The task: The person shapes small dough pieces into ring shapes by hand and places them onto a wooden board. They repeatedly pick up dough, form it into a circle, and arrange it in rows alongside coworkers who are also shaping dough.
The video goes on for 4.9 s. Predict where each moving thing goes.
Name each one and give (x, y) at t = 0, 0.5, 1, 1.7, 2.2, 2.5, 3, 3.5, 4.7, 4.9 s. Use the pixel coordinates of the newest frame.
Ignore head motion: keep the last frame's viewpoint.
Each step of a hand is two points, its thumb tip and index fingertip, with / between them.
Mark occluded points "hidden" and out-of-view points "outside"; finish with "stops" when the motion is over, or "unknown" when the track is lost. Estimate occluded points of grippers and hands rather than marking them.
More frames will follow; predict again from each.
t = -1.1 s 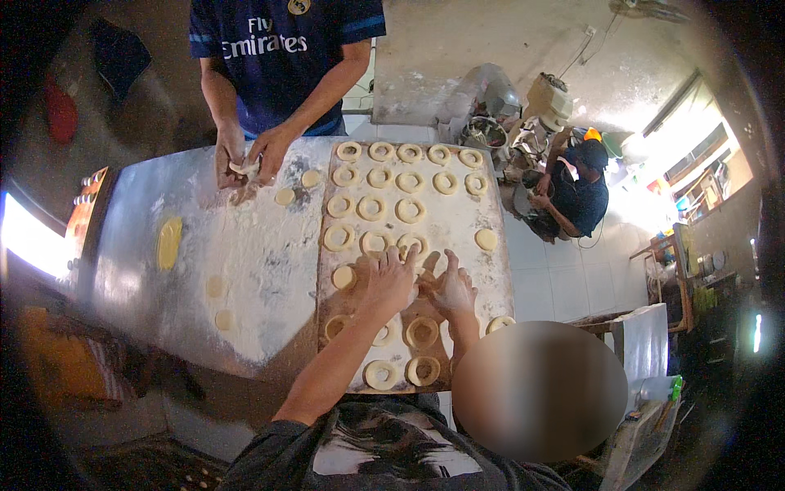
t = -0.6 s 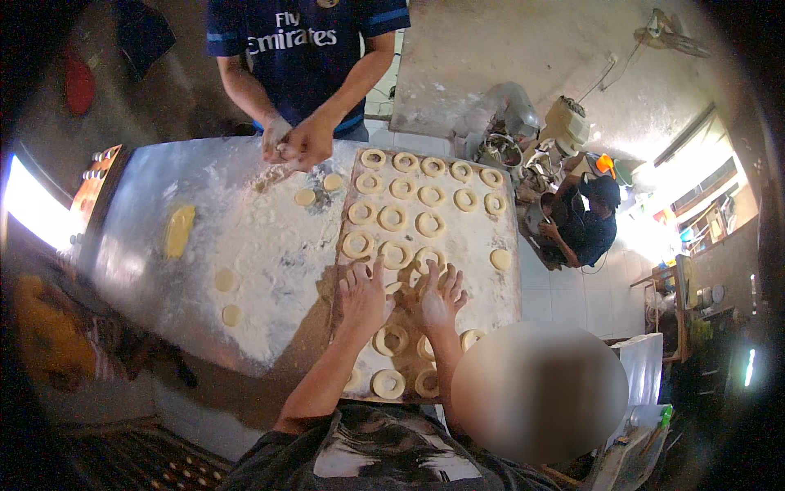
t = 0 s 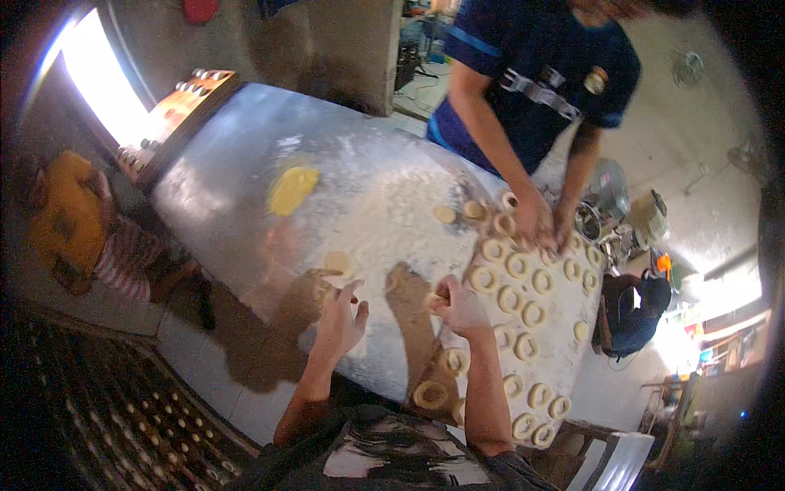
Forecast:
pale dough piece: (435, 298) (359, 267) (347, 257) (466, 329) (485, 328) (472, 318) stops
pale dough piece: (323, 295) (323, 295) (323, 295) (323, 295) (323, 295) (323, 295) (337, 302) (344, 281) (494, 355) (523, 366)
left hand: (365, 305)/(360, 282) (347, 282)/(346, 269) (340, 245)/(326, 224) (460, 301)/(463, 296) (490, 318)/(483, 304) (487, 285)/(471, 259) (357, 322)/(347, 307) (333, 289)/(333, 283) (486, 330)/(490, 324) (525, 339)/(530, 334)
right hand: (427, 302)/(438, 290) (353, 273)/(369, 238) (363, 251)/(375, 223) (499, 300)/(485, 283) (529, 324)/(506, 297) (506, 289)/(521, 281) (369, 307)/(370, 289) (338, 288)/(360, 268) (520, 335)/(513, 311) (560, 345)/(545, 326)

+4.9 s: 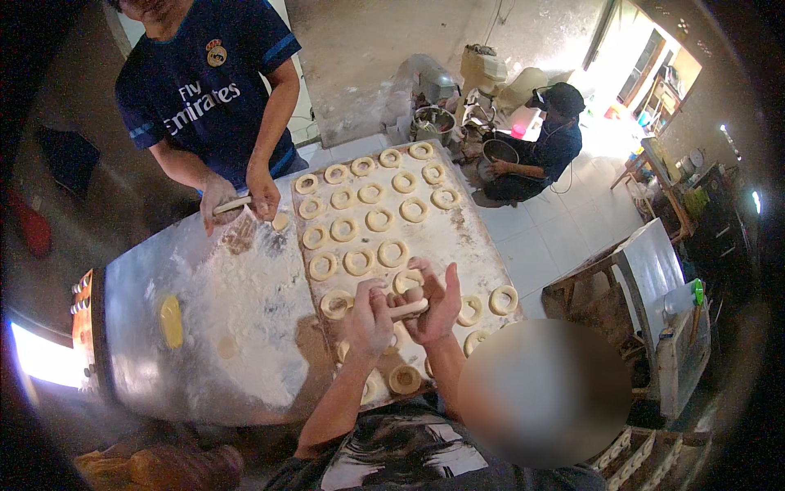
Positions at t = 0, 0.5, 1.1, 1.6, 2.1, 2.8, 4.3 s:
pale dough piece: (408, 308) (457, 252) (428, 240) stops
pale dough piece: (227, 346) (227, 346) (227, 346) (223, 354) (217, 352) (413, 305) (482, 261)
left hand: (379, 289)/(381, 281) (451, 248)/(439, 236) (284, 361)/(275, 358) (221, 363)/(217, 356) (225, 357)/(211, 344) (408, 291)/(408, 290) (476, 270)/(463, 255)
right hand: (416, 267)/(394, 261) (465, 238)/(462, 235) (279, 333)/(278, 324) (230, 359)/(229, 346) (219, 356)/(216, 331) (429, 275)/(407, 264) (488, 265)/(489, 254)

